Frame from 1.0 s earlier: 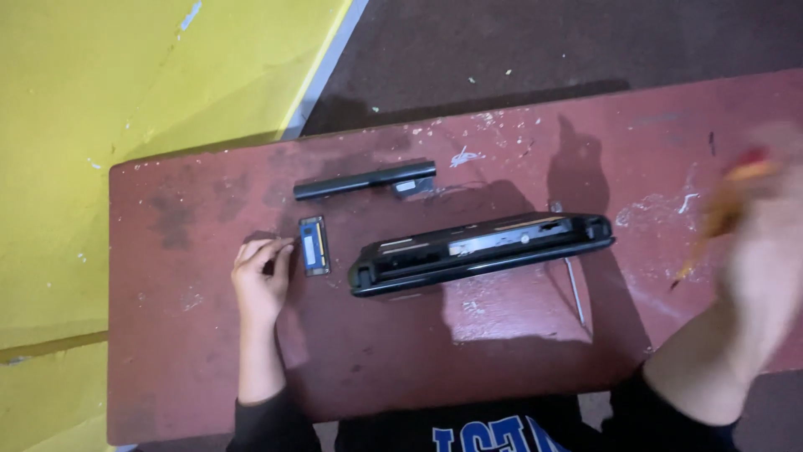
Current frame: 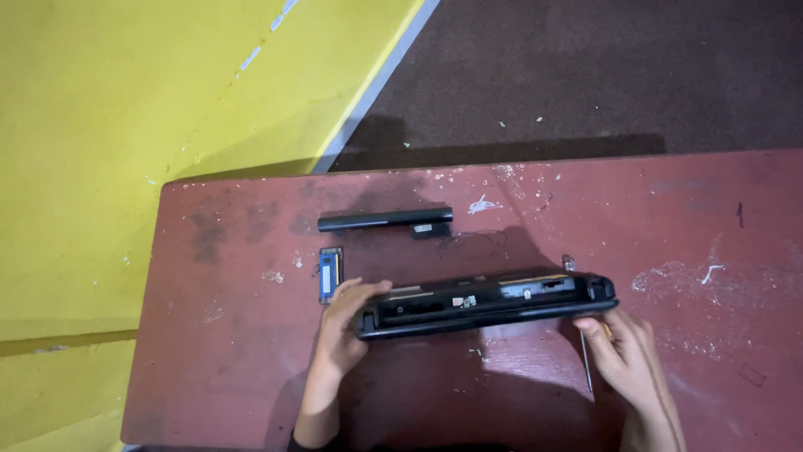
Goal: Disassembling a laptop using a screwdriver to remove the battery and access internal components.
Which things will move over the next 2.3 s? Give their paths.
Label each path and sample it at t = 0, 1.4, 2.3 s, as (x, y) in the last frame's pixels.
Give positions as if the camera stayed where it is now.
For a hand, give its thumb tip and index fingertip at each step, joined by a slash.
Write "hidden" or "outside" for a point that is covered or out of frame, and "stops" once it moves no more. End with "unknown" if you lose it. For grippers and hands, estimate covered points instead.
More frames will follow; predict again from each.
black HP laptop: (487, 305) (455, 323) (453, 289)
left hand: (365, 317)/(386, 290) (405, 354)/(386, 319) (416, 341)/(386, 299)
right hand: (584, 324)/(589, 332) (518, 399)/(501, 338) (513, 195)/(536, 171)

